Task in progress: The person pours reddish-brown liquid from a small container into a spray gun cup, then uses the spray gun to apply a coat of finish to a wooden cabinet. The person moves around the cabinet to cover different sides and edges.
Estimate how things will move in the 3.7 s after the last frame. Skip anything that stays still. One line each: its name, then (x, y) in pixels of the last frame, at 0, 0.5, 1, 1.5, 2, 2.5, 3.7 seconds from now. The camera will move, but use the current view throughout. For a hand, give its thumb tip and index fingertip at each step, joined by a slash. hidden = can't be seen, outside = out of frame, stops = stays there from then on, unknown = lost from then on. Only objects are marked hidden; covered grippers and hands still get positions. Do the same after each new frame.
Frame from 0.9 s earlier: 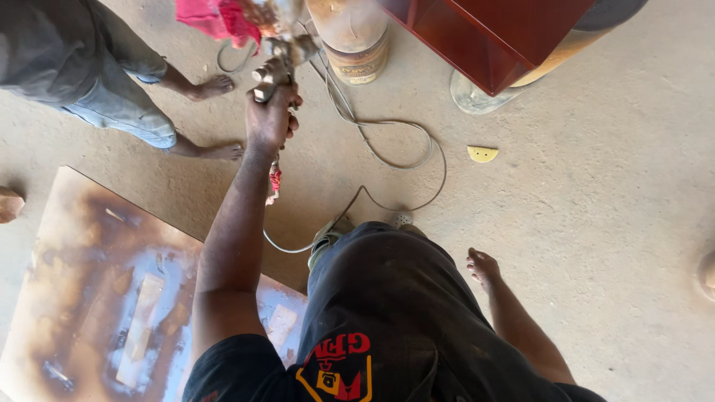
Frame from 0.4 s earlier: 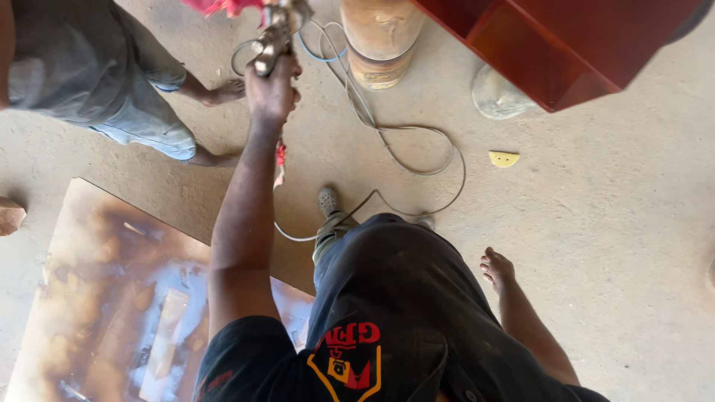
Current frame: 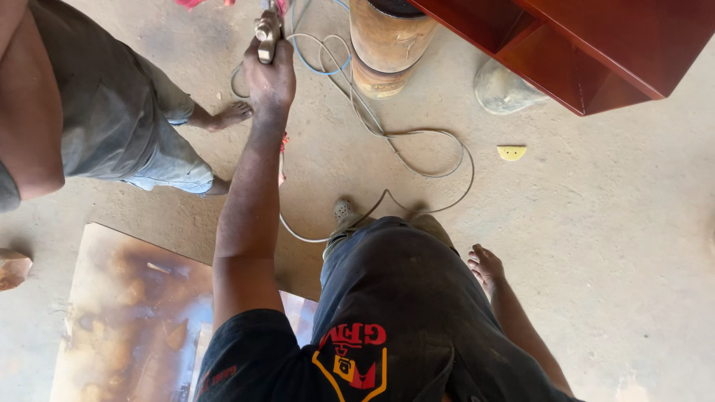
spray gun with cup and red rag: (269, 25) outside outside (232, 8) outside outside outside
thin grey air hose: (387, 191) (387, 191) (387, 191) (387, 191) (387, 191) (334, 149) (376, 211)
left hand: (283, 43)/(284, 46) (278, 10)/(283, 19) (263, 34)/(266, 44) (240, 50)/(246, 56) (239, 22)/(252, 19) outside (180, 38)/(189, 33)
right hand: (472, 238)/(467, 244) (480, 226)/(475, 233) (468, 195)/(466, 202) (425, 203)/(425, 211) (392, 185)/(396, 181) (242, 169)/(247, 161) (330, 246)/(331, 250)

